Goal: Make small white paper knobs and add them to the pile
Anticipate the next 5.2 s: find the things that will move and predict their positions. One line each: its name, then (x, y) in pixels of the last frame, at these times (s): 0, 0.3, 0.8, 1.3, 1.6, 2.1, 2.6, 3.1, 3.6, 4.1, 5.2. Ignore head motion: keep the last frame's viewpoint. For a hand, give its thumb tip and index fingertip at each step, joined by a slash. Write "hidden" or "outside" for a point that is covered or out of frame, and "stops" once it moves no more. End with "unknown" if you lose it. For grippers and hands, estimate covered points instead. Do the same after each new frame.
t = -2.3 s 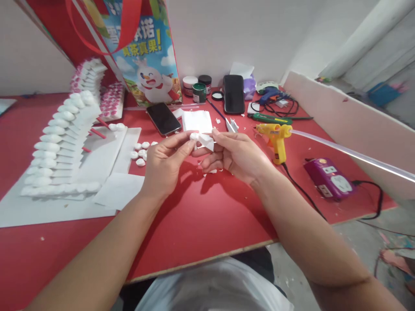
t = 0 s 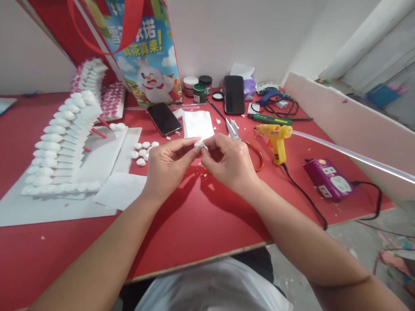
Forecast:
small white paper knob: (199, 145) (199, 147) (186, 145) (192, 146) (195, 148) (196, 151) (198, 150) (199, 152) (199, 151) (198, 153) (188, 143)
left hand: (205, 147)/(202, 139) (204, 148)/(203, 139) (189, 147)/(191, 146) (197, 148)/(196, 144) (202, 151)/(197, 145) (199, 152)/(200, 148) (199, 149)/(204, 146) (202, 154)/(204, 148) (211, 152)/(203, 147) (208, 157)/(202, 148) (188, 143)/(186, 144)
right hand: (205, 151)/(204, 152) (204, 153)/(203, 152) (212, 143)/(207, 140) (199, 152)/(201, 150) (202, 150)/(204, 153) (190, 153)/(201, 152) (193, 151)/(202, 150) (195, 151)/(203, 153) (201, 149)/(207, 151) (203, 151)/(204, 155) unknown

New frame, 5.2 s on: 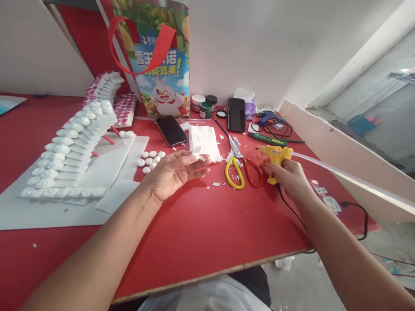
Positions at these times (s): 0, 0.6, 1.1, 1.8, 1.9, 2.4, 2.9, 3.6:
small white paper knob: (198, 157) (189, 151) (194, 155) stops
yellow hot glue gun: hidden (240, 158) (231, 163) stops
left hand: (198, 157)/(195, 158) (192, 149)/(188, 149) (198, 152)/(192, 154) stops

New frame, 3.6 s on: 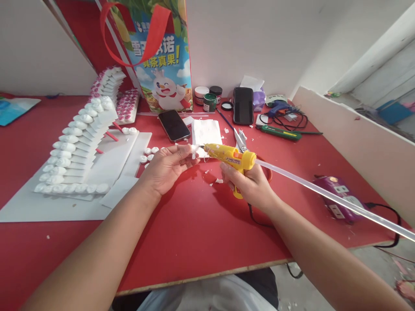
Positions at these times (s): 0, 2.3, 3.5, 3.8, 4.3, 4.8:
yellow hot glue gun: (233, 159) (289, 150) stops
left hand: (195, 146)/(191, 151) (198, 150)/(198, 154) (202, 150)/(199, 151) (203, 151)/(200, 152) (202, 150)/(199, 154) (203, 150)/(196, 157)
right hand: (220, 163)/(230, 182) (281, 171)/(292, 168) (209, 156)/(202, 151) (211, 157)/(199, 155) stops

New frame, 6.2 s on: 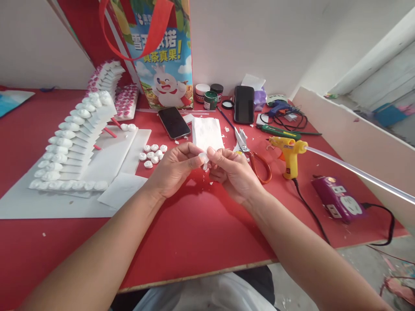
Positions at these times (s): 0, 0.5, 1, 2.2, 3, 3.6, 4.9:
small white paper knob: (204, 159) (201, 155) (201, 158) (204, 153) (198, 149) (201, 152) (197, 149)
left hand: (209, 157)/(203, 157) (201, 149)/(197, 156) (203, 150)/(197, 156) (210, 155)/(209, 146) (204, 148)/(203, 143) (209, 154)/(209, 145) (199, 147)/(198, 147)
right hand: (208, 147)/(221, 166) (211, 145)/(218, 164) (202, 156)/(213, 162) (203, 159)/(211, 162) (219, 137)/(231, 160) (207, 155)/(209, 155) unknown

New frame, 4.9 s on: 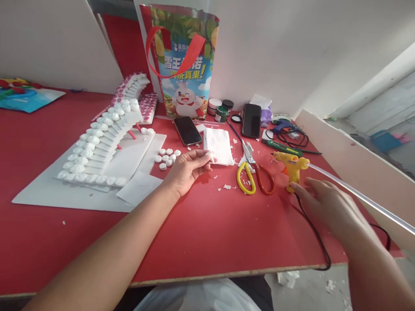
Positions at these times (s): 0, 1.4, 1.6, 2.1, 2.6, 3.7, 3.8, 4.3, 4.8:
yellow hot glue gun: (292, 166) (243, 164) stops

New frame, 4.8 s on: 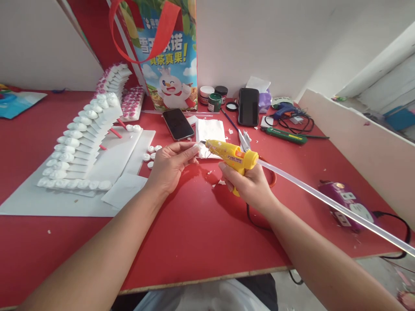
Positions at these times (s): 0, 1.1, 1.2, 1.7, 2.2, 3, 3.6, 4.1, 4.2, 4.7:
small white paper knob: (198, 149) (199, 150) (199, 149) (203, 151) (205, 151) (204, 152) (204, 154) (204, 157) (204, 159) (194, 148)
yellow hot glue gun: (234, 158) (292, 152) stops
left hand: (202, 148)/(198, 146) (202, 150)/(200, 147) (202, 150)/(200, 146) (205, 152)/(204, 146) (208, 152)/(206, 147) (209, 152)/(208, 147) (210, 154)/(208, 150) (209, 158)/(204, 157) (209, 157)/(203, 157) (195, 141)/(200, 143)
right hand: (220, 163)/(232, 182) (277, 153)/(292, 168) (278, 160)/(290, 170) (240, 152)/(227, 145) (221, 158)/(209, 151) (221, 159)/(204, 153) (220, 159)/(203, 154) (214, 164)/(202, 160) (213, 167)/(201, 165) (220, 161)/(206, 153)

